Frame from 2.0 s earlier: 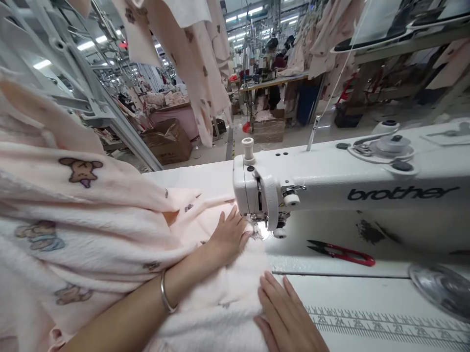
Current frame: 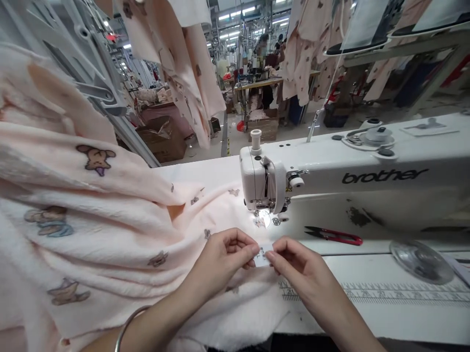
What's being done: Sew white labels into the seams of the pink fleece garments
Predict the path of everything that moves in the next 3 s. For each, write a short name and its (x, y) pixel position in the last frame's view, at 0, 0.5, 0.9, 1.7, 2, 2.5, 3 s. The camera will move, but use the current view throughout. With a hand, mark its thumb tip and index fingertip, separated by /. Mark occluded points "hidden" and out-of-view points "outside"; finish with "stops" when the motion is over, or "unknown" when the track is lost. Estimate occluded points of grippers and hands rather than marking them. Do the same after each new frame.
pink fleece garment: (132, 240) (145, 241) (152, 243) (149, 245) (149, 243) (149, 245) (149, 239)
small white label: (262, 255) (259, 234) (259, 237) (259, 236) (262, 235) (261, 234) (258, 220)
left hand: (263, 245)/(258, 251) (257, 229)/(255, 233) (257, 234)/(256, 237) (250, 248)/(259, 236) (248, 262)/(262, 244) (247, 262)/(263, 245) (245, 248)/(257, 231)
right hand: (272, 250)/(274, 263) (276, 266)/(269, 263) (272, 259)/(267, 242) (273, 259)/(267, 242) (273, 259)/(267, 243) (271, 257)/(267, 238) (265, 240)/(261, 226)

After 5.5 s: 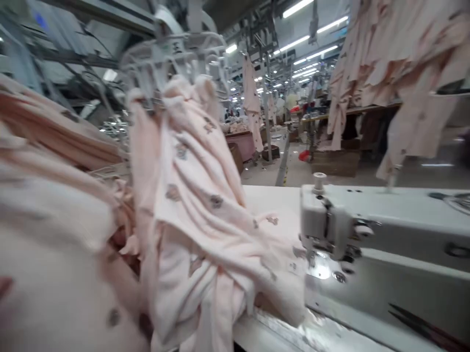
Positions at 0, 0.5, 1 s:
pink fleece garment: hidden (192, 221) (172, 241)

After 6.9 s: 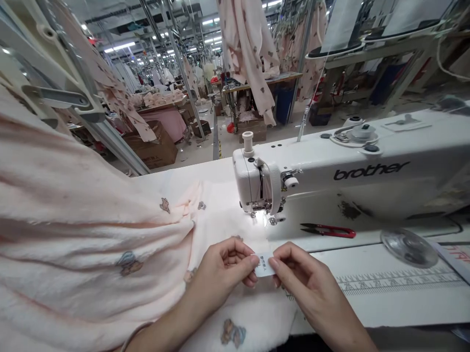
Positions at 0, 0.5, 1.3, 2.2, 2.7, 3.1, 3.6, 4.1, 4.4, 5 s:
pink fleece garment: (117, 249) (141, 253) (155, 250) (153, 248) (154, 245) (155, 244) (153, 240) stops
small white label: (264, 264) (247, 234) (258, 240) (259, 239) (260, 238) (261, 237) (256, 225) (257, 223) (255, 223) hidden
left hand: (264, 257)/(255, 264) (246, 227)/(244, 233) (256, 236)/(254, 241) (255, 278)/(262, 249) (256, 277)/(262, 248) (256, 275)/(264, 247) (248, 258)/(257, 233) (247, 259)/(255, 235) (247, 258)/(253, 233) (248, 254)/(251, 229)
right hand: (272, 257)/(276, 274) (278, 273)/(268, 262) (269, 260)/(266, 244) (270, 259)/(265, 245) (272, 259)/(266, 244) (284, 261)/(266, 243) (278, 248)/(259, 232) (282, 227)/(263, 218) (279, 244)/(258, 229) (282, 245)/(258, 227)

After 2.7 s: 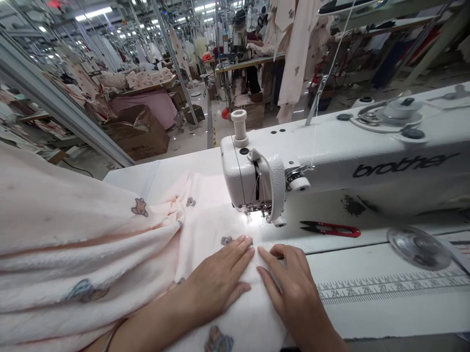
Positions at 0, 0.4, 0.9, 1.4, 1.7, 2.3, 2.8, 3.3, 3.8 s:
pink fleece garment: (125, 259) (127, 258) (125, 251) (125, 248) (121, 249) (122, 247) (118, 246) (113, 247) (110, 248)
small white label: (255, 241) (255, 240) (250, 226) (251, 223) (249, 223) hidden hidden hidden hidden
left hand: (249, 286)/(256, 252) (249, 283)/(259, 252) (240, 264)/(251, 235) (240, 265)/(249, 237) (240, 263)/(247, 235) (241, 259)/(245, 230) (240, 249)/(243, 223) (239, 248)/(244, 221) (239, 242)/(243, 221)
right hand: (267, 266)/(261, 249) (281, 268)/(261, 247) (275, 252)/(254, 234) (280, 228)/(258, 217) (275, 247)/(253, 230) (279, 247)/(252, 227) (279, 248)/(252, 226) (271, 258)/(249, 236) (269, 248)/(251, 227)

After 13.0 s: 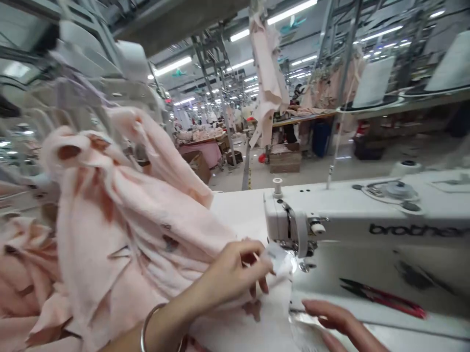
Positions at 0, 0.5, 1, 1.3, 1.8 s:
pink fleece garment: (154, 249) (154, 249) (154, 249) (154, 249) (183, 236)
small white label: (275, 257) (291, 289) (293, 290) (276, 264) hidden
left hand: (274, 261)/(270, 271) (287, 282)/(278, 285) (293, 285)/(284, 290) (275, 260)/(269, 266) (266, 257)/(268, 261)

